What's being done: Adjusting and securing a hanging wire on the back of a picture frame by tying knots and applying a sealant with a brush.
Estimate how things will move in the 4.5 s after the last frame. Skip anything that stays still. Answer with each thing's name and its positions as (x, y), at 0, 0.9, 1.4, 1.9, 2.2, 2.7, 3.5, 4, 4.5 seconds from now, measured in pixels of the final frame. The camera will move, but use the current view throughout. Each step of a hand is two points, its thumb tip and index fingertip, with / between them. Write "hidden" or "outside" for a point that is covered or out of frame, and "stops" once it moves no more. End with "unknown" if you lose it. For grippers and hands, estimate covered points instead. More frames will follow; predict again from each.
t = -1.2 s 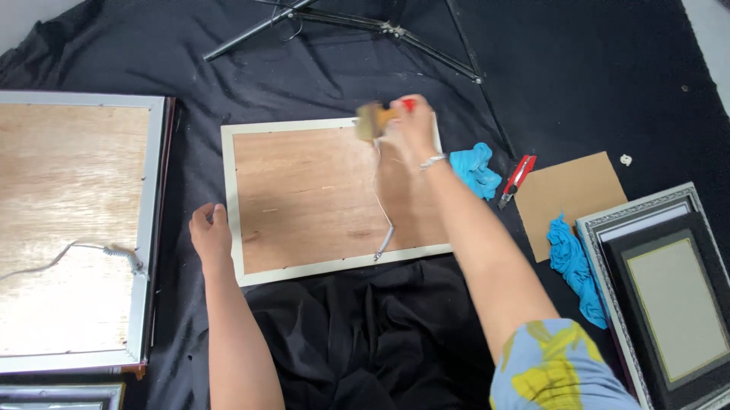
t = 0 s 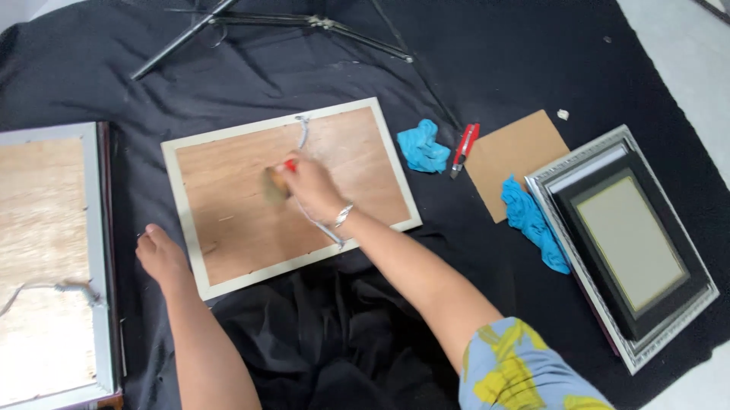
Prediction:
paintbrush with red and orange handle: (281, 178) (201, 245) (328, 171) (352, 161) (227, 229) (329, 200) (232, 250) (327, 209) (348, 198)
left hand: (147, 225)/(156, 232) (118, 237)/(147, 225) (117, 234)/(144, 227) (121, 231)/(151, 225) (113, 237)/(149, 225) (122, 230)/(155, 223) (169, 229)/(188, 224) (232, 236)/(227, 231) (220, 237)/(216, 233)
right hand: (277, 169)/(279, 171) (197, 235)/(201, 236) (333, 162)/(333, 160) (350, 162)/(353, 156) (220, 233)/(226, 233) (336, 186)/(342, 190) (231, 243)/(233, 238) (334, 189)/(341, 194) (350, 193)/(352, 195)

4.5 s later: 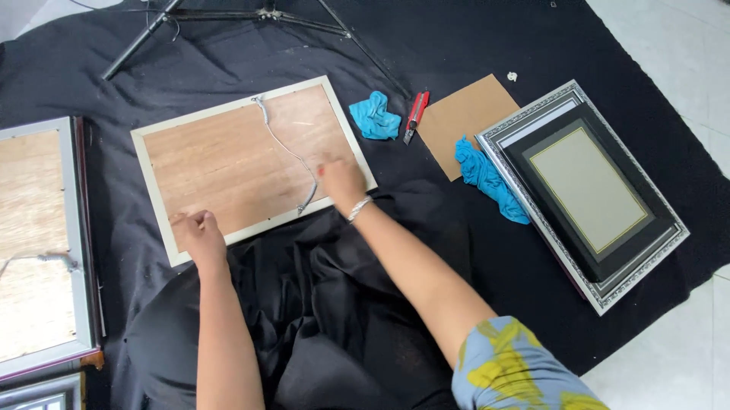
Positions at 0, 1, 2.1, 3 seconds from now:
paintbrush with red and orange handle: (325, 171) (313, 183) (240, 189) (230, 165)
left hand: (211, 216)/(208, 214) (191, 228)/(184, 225) (195, 243)/(175, 235) (223, 231)/(197, 233)
right hand: (325, 166)/(328, 168) (312, 170)/(320, 174) (235, 172)/(246, 182) (224, 168)/(228, 159)

